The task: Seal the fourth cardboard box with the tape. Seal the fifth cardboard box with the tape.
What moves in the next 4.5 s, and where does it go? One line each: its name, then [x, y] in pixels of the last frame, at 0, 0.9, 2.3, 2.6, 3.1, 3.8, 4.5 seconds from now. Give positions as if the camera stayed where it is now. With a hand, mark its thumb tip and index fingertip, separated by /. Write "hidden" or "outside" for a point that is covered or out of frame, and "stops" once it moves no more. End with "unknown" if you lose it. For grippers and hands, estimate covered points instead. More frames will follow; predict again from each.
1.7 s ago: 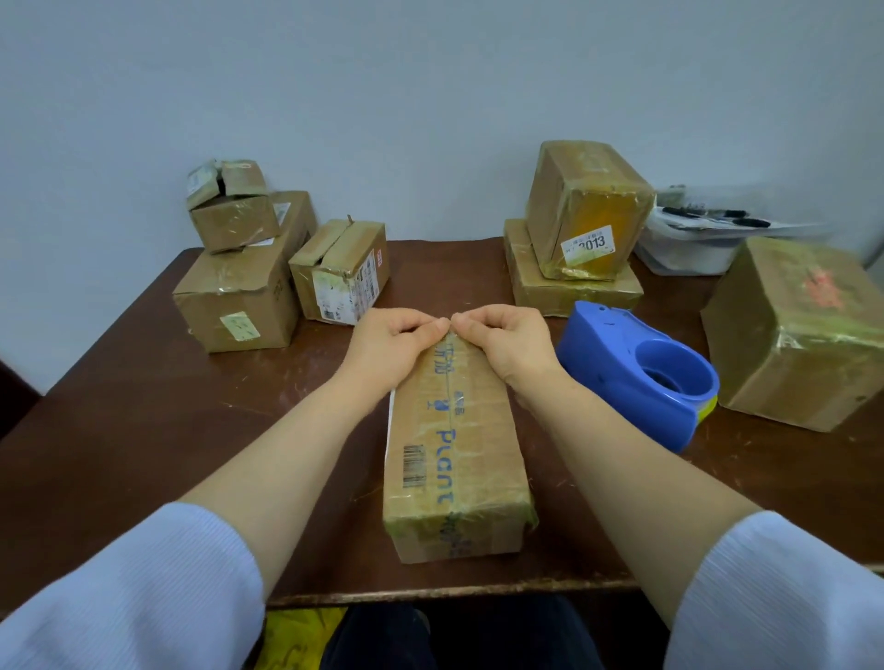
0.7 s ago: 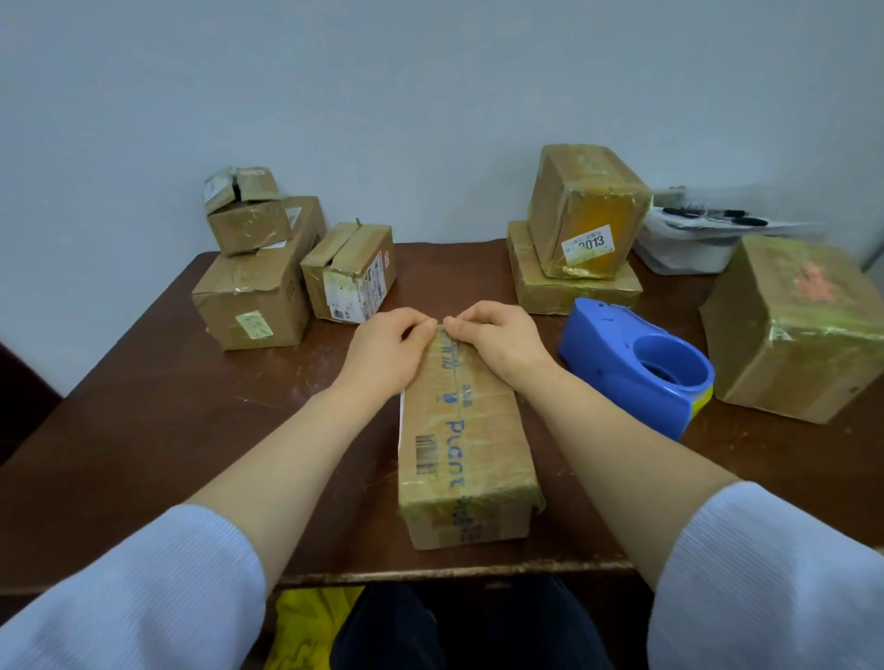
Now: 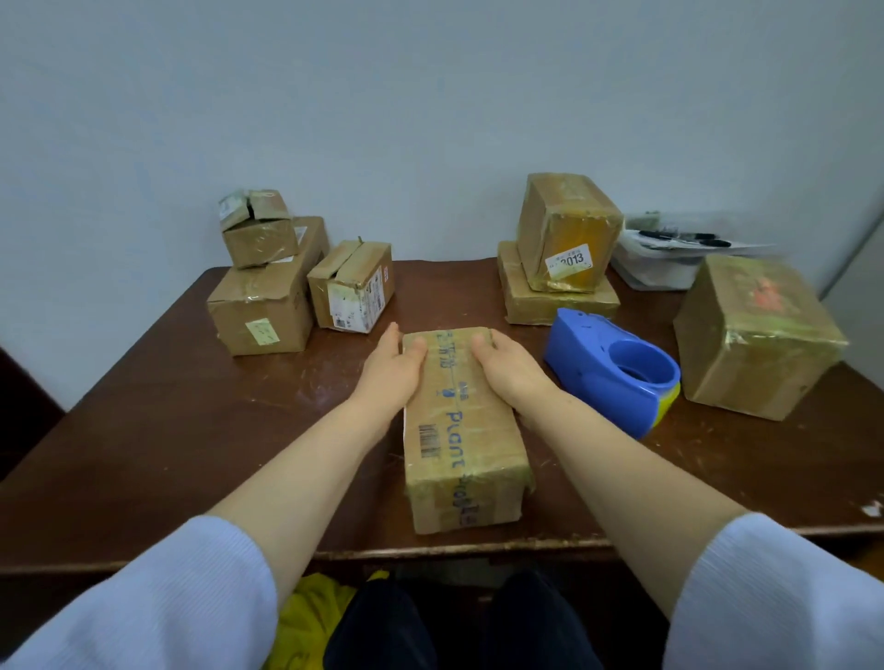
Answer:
long cardboard box with blue lettering: [463, 428] [458, 278] [473, 265] stops
small cardboard box with white shipping label: [352, 286] [352, 286] [371, 307] [392, 353] [412, 377] [430, 386] [425, 388]
blue tape dispenser: [613, 369] [613, 369] [613, 369] [613, 369] [613, 369] [608, 371] [582, 328]
left hand: [425, 330]/[395, 319] [459, 338]/[441, 285] [406, 339]/[362, 284] [435, 401]/[398, 325] [442, 411]/[386, 307] [474, 399]/[397, 299] [430, 278]/[442, 270]
right hand: [469, 328]/[476, 330] [464, 334]/[458, 273] [400, 293]/[394, 290] [411, 334]/[409, 314] [427, 349]/[427, 319] [553, 357]/[611, 323] [587, 357]/[589, 337]

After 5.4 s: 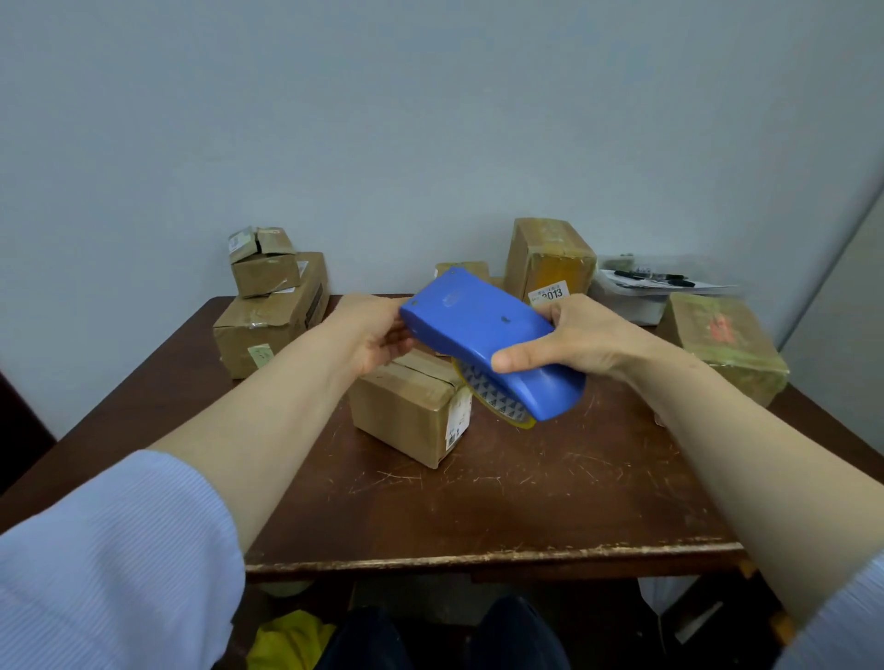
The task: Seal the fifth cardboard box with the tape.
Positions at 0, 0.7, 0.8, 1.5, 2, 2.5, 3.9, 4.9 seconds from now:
small cardboard box with white shipping label: [410, 403] [410, 403] [410, 403] [410, 403] [404, 398] [407, 398] [433, 415] [437, 413]
blue tape dispenser: [495, 345] [523, 369] [519, 369] [509, 378] [503, 383] [501, 382] [541, 422] [571, 377]
left hand: [414, 321]/[418, 312] [354, 317]/[346, 313] [349, 320]/[341, 313] [349, 338]/[340, 340] [360, 365]/[358, 370] [361, 354]/[348, 348] [466, 373]/[439, 336] [475, 381]/[435, 336]
right hand: [483, 376]/[494, 351] [501, 368]/[499, 333] [496, 364]/[495, 335] [481, 370]/[484, 348] [472, 378]/[483, 361] [469, 379]/[483, 364] [514, 427]/[498, 376] [524, 373]/[556, 354]

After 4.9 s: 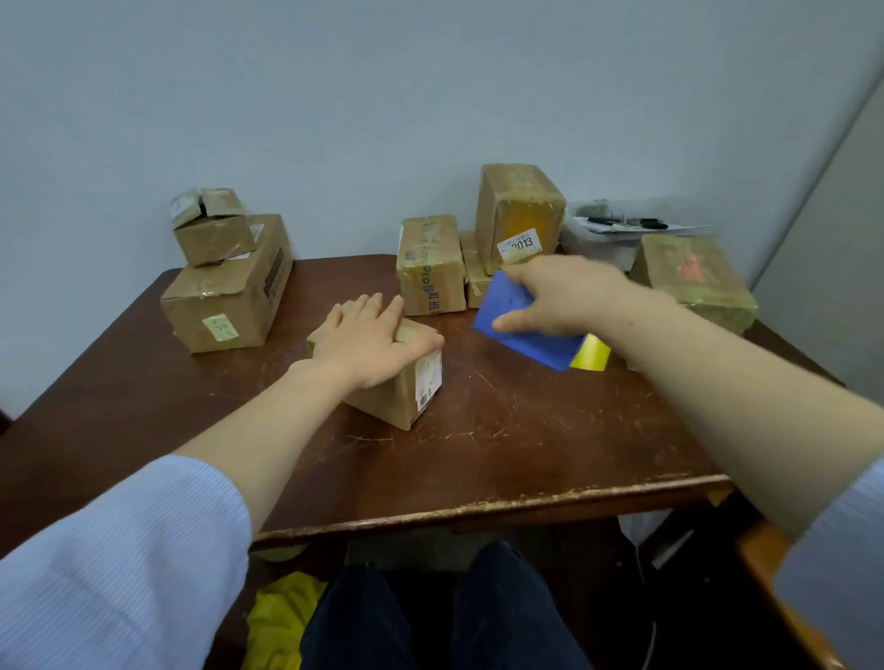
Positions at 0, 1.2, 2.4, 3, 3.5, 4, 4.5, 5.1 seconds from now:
small cardboard box with white shipping label: [391, 370] [368, 357] [369, 362] [366, 363] [378, 375] [370, 360] [363, 360] [373, 364]
blue tape dispenser: [539, 326] [526, 344] [526, 344] [526, 344] [526, 344] [526, 344] [513, 347] [496, 295]
left hand: [442, 337]/[399, 294] [329, 297]/[334, 323] [323, 308]/[320, 309] [319, 315]/[340, 334] [362, 322]/[354, 297] [402, 340]/[362, 286] [398, 347]/[347, 296] [427, 228]/[441, 267]
right hand: [490, 325]/[523, 303] [413, 329]/[400, 313] [411, 308]/[424, 300] [405, 318]/[401, 306] [389, 326]/[401, 303] [432, 280]/[434, 296] [496, 352]/[535, 341] [517, 317]/[518, 301]

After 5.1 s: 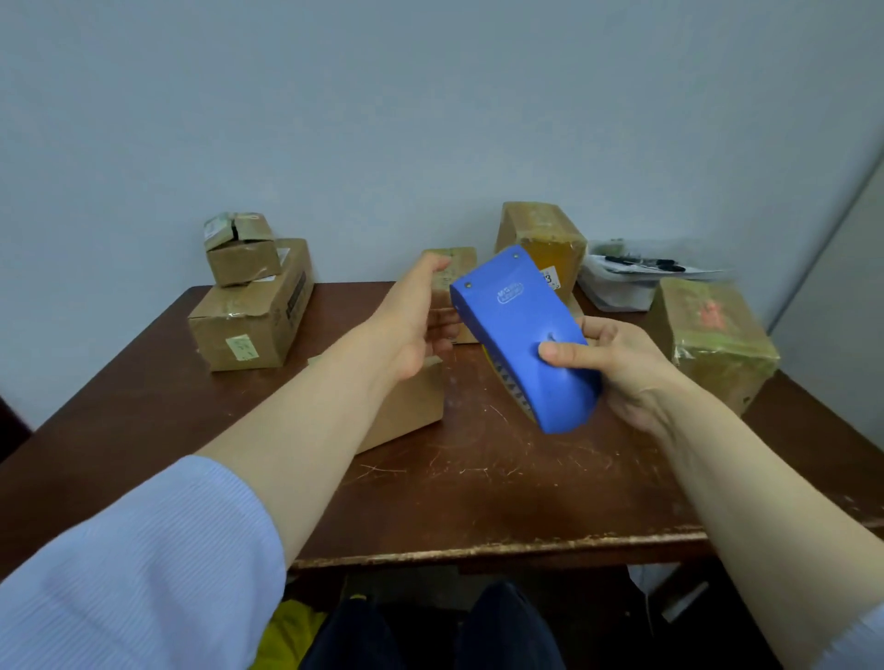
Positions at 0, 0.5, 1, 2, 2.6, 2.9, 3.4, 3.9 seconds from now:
small cardboard box with white shipping label: [396, 401] [396, 401] [396, 401] [387, 398] [379, 405] [376, 401] stops
blue tape dispenser: [525, 340] [505, 342] [514, 379] [488, 398] [480, 393] [470, 382] [517, 428] [497, 399]
left hand: [454, 266]/[465, 304] [430, 309]/[425, 295] [426, 305]/[418, 312] [409, 320]/[397, 335] [420, 404]/[407, 327] [420, 393]/[397, 318] [416, 393]/[400, 318] [427, 356]/[404, 313]
right hand: [541, 359]/[541, 342] [498, 316]/[503, 343] [501, 346]/[516, 380] [478, 367]/[499, 399] [468, 366]/[482, 393] [429, 386]/[473, 316] [502, 450]/[508, 350] [447, 404]/[470, 368]

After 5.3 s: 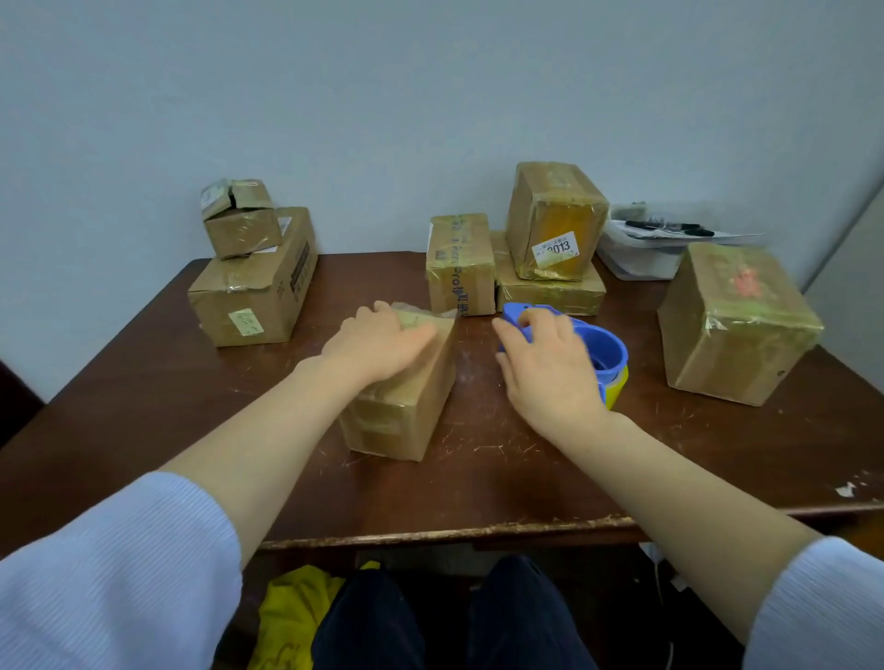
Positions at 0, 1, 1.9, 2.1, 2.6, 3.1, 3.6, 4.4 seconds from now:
small cardboard box with white shipping label: [399, 385] [402, 385] [401, 377] [401, 375] [399, 380] [401, 386] [406, 391] [427, 399]
blue tape dispenser: [580, 354] [561, 356] [561, 356] [561, 356] [561, 356] [561, 356] [561, 356] [554, 358]
left hand: [436, 323]/[378, 296] [407, 306]/[413, 305] [402, 308]/[419, 321] [402, 305]/[421, 307] [409, 306]/[420, 313] [397, 310]/[415, 332] [405, 308]/[411, 314] [449, 358]/[463, 320]
right hand: [498, 358]/[502, 322] [434, 304]/[427, 309] [430, 312]/[423, 324] [428, 309]/[419, 320] [419, 310]/[418, 327] [436, 308]/[416, 315] [415, 309]/[413, 322] [502, 363]/[554, 318]

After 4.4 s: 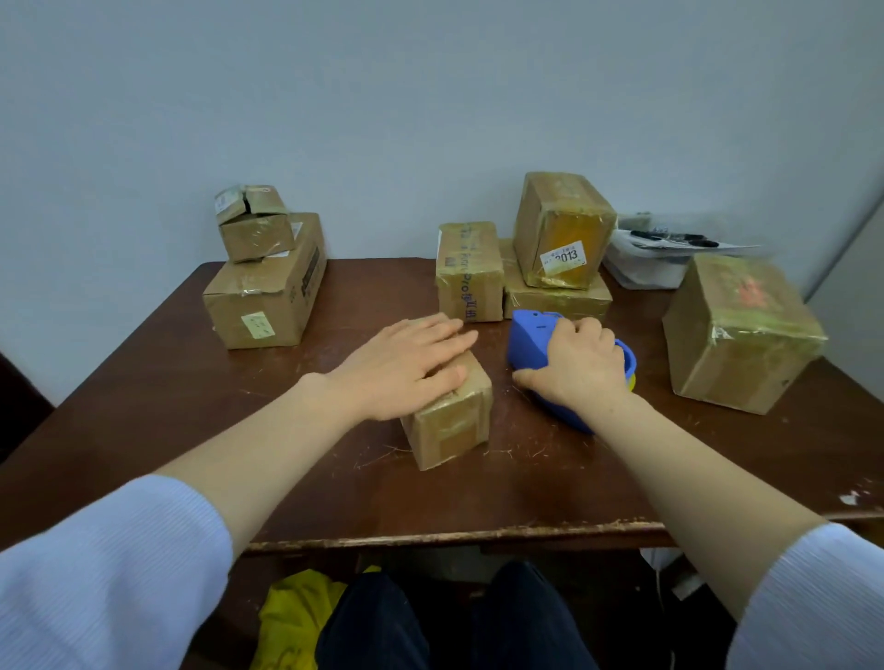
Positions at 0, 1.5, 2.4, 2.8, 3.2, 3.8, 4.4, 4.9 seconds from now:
small cardboard box with white shipping label: [445, 403] [405, 387] [405, 387] [405, 387] [405, 387] [405, 387] [405, 387] [405, 379]
blue tape dispenser: [564, 365] [537, 313] [524, 322] [520, 321] [511, 331] [534, 368] [514, 381] [511, 385]
left hand: [462, 364]/[475, 327] [466, 244]/[493, 292] [463, 233]/[459, 267] [455, 258]/[456, 280] [423, 292]/[437, 282] [422, 278]/[417, 280] [415, 288]/[413, 292] [417, 305]/[380, 264]
right hand: [512, 369]/[564, 326] [551, 274]/[541, 292] [525, 287]/[529, 312] [525, 288]/[529, 316] [499, 333]/[507, 332] [508, 354]/[530, 367] [486, 367]/[513, 380] [485, 376]/[509, 387]

